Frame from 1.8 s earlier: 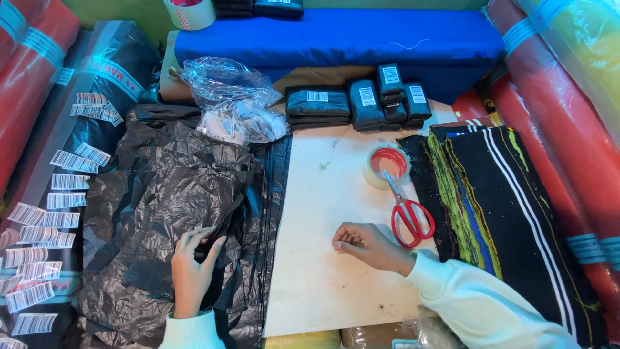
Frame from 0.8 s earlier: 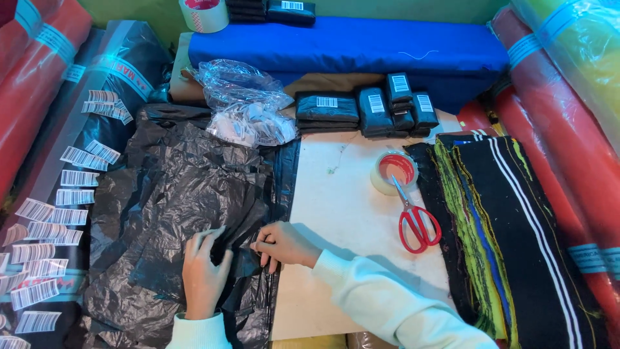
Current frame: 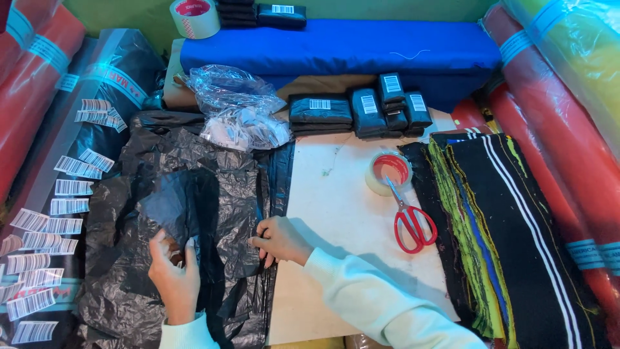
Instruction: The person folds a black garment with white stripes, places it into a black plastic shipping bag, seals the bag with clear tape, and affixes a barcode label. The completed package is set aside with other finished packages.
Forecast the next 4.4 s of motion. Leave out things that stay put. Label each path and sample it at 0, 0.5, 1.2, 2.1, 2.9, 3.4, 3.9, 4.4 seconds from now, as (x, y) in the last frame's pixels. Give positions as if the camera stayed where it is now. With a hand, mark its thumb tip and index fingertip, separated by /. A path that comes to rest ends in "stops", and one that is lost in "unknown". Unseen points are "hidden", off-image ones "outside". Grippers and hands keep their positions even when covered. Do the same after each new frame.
small black plastic sheet: (231, 225) (286, 231) (321, 238) (330, 201) stops
black garment with white stripes: (523, 231) (523, 231) (523, 231) (523, 231) (530, 212) (525, 212) (533, 228) (529, 204)
bunch of crinkled black plastic sheets: (171, 213) (183, 222) (187, 243) stops
left hand: (190, 242)/(169, 231) (207, 243)/(185, 221) (322, 238)/(318, 212) (331, 244)/(328, 221) (329, 246)/(329, 227) (329, 247)/(329, 228) (328, 249)/(330, 226) (325, 244)/(328, 225)
right hand: (248, 241)/(258, 246) (314, 241)/(326, 249) (327, 239)/(319, 214) (430, 198)/(458, 155) (484, 175)/(480, 162) (477, 181)/(462, 168) (498, 177)/(486, 174) (500, 178)/(525, 161)

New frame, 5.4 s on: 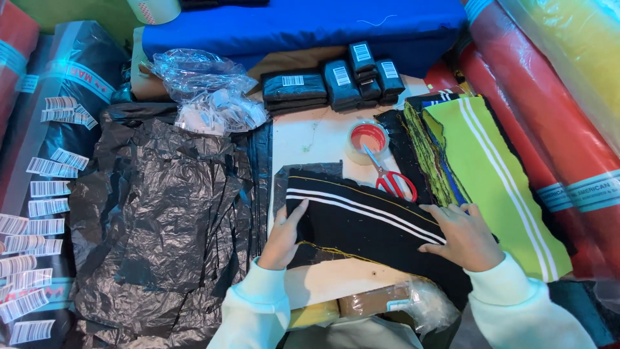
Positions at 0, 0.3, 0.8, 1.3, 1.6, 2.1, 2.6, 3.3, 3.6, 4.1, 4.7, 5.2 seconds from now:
black garment with white stripes: (373, 225) (354, 215) (357, 208) (345, 207) (332, 216) (323, 215) (325, 214) (323, 216) (319, 213) (317, 213) (323, 212) (318, 212)
left hand: (307, 197)/(300, 199) (262, 209)/(261, 198) (267, 228)/(255, 202) (299, 204)/(310, 201) (318, 210)/(305, 217) (300, 208)/(297, 204) (291, 206)/(288, 199) (289, 215)/(281, 195) (276, 211)/(263, 190) (268, 216)/(261, 190) (342, 229)/(332, 194) (323, 219)/(322, 205)
right hand: (424, 246)/(424, 209) (424, 210)/(428, 209) (417, 182)/(419, 155) (376, 162)/(364, 141) (353, 183)/(342, 171) (358, 205)/(353, 203) (358, 205)/(353, 203) (356, 210)/(350, 207) (349, 209)/(344, 200) (357, 217)/(354, 200) (365, 210)/(376, 168) (331, 222)/(335, 177)

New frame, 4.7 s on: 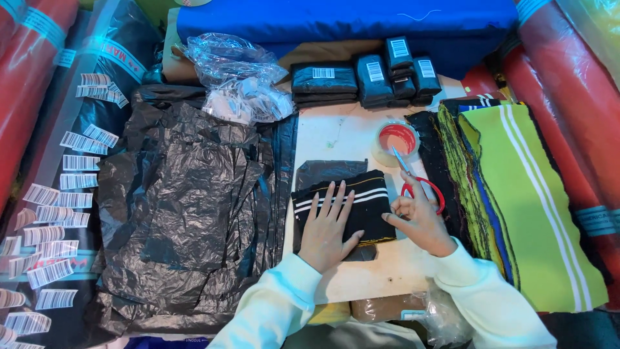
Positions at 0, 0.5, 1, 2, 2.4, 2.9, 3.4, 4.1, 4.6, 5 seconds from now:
black garment with white stripes: (344, 212) (338, 211) (326, 218) (356, 216) (355, 218) (355, 215) (343, 212) (342, 214) (339, 218) (335, 222)
left hand: (361, 231)/(353, 195) (341, 219)/(342, 205) (303, 211)/(293, 197) (322, 216)/(309, 197) (318, 222)/(307, 192) (344, 222)/(348, 207) (358, 232)/(349, 215) (349, 212)/(337, 209) (334, 219)/(336, 209) (307, 218)/(322, 207)
right hand: (387, 214)/(402, 172) (350, 223)/(358, 178) (350, 217)/(345, 181) (392, 209)/(390, 191) (394, 214)/(387, 202) (384, 214)/(380, 193) (359, 225)/(357, 198) (348, 237)/(343, 198) (347, 236)/(341, 200) (358, 223)/(344, 199)

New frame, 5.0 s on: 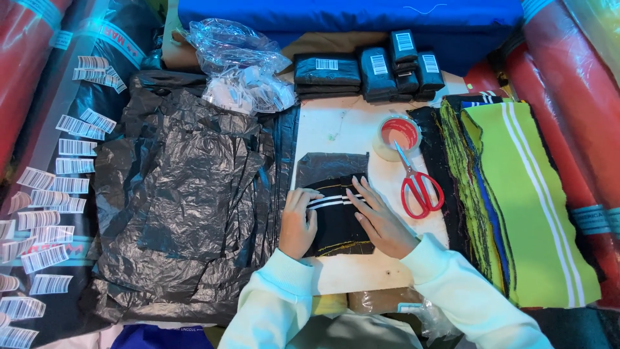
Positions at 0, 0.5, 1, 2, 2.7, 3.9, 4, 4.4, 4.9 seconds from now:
black garment with white stripes: (334, 214) (330, 215) (340, 213) (321, 215) (329, 207) (350, 188) (350, 192) (353, 198) (358, 190)
left hand: (307, 209)/(322, 199) (300, 204)/(310, 194) (333, 214)/(335, 208) (304, 194)/(296, 193) (313, 195)/(304, 186) (333, 187)/(331, 169) (337, 192)/(336, 187) (343, 197)/(333, 196) (345, 192)/(343, 193)
right hand: (358, 216)/(344, 191) (350, 221)/(335, 197) (354, 218)/(371, 185) (325, 236)/(318, 212) (326, 218)/(331, 167) (350, 183)/(371, 145) (349, 186)/(365, 150) (356, 181)/(362, 162) (363, 173)/(362, 167)

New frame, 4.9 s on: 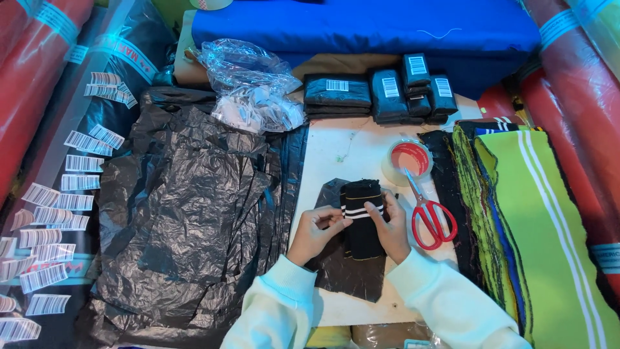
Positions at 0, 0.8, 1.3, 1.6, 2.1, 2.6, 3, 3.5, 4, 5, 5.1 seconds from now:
small black plastic sheet: (349, 269) (349, 269) (349, 269) (349, 269) (349, 269) (349, 269) (349, 269) (332, 264) (347, 223) (357, 204) (357, 204)
black garment with white stripes: (363, 218) (357, 227) (359, 219) (347, 224) (343, 231) (342, 238) (344, 237) (350, 229) (345, 212) (343, 216) (344, 218)
left hand: (350, 220)/(347, 220) (346, 216)/(343, 222) (353, 211)/(352, 208) (338, 212)/(340, 206) (334, 211)/(335, 214) (337, 216)/(336, 206) (325, 202)/(328, 198) (315, 210)/(322, 198) (316, 204)/(307, 188) (344, 215)/(337, 207) (340, 214)/(333, 200)
right hand: (369, 201)/(368, 194) (361, 216)/(362, 195) (375, 202)/(386, 179) (368, 213)/(363, 182) (356, 208)/(352, 212) (350, 223)/(354, 217) (350, 223)/(342, 214) (358, 221)/(355, 209) (361, 214)/(357, 203) stops

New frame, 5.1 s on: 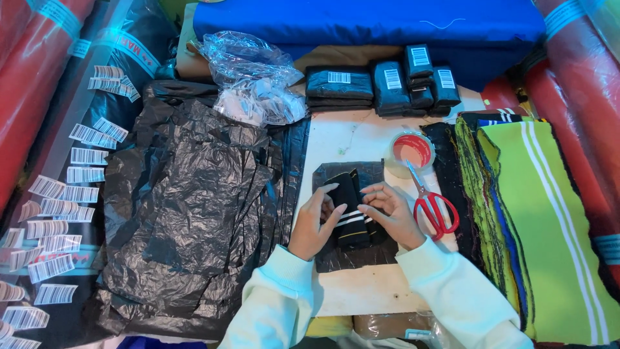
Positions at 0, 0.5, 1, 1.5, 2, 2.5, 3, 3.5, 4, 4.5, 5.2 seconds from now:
black garment with white stripes: (348, 209) (354, 214) (356, 216) (339, 221) (339, 224) (364, 221) (354, 221) (353, 220) (349, 222) (339, 225) (348, 217)
left hand: (343, 205)/(337, 192) (330, 224)/(336, 197) (331, 229)/(318, 231) (321, 234)/(324, 222) (325, 226)/(303, 199) (334, 230)/(335, 207) (343, 231)/(336, 219) (357, 241)/(347, 221) (344, 239)/(343, 216) (322, 215)/(324, 210) (336, 208)/(332, 203)
right hand: (364, 206)/(364, 191) (382, 211)/(390, 188) (392, 210)/(393, 185) (336, 231)/(329, 207) (346, 227)/(342, 212) (370, 225)/(369, 202) (371, 217)/(371, 212) (366, 224)/(374, 195) (355, 259)/(353, 225) (338, 268)/(335, 257) (339, 237)/(340, 198)

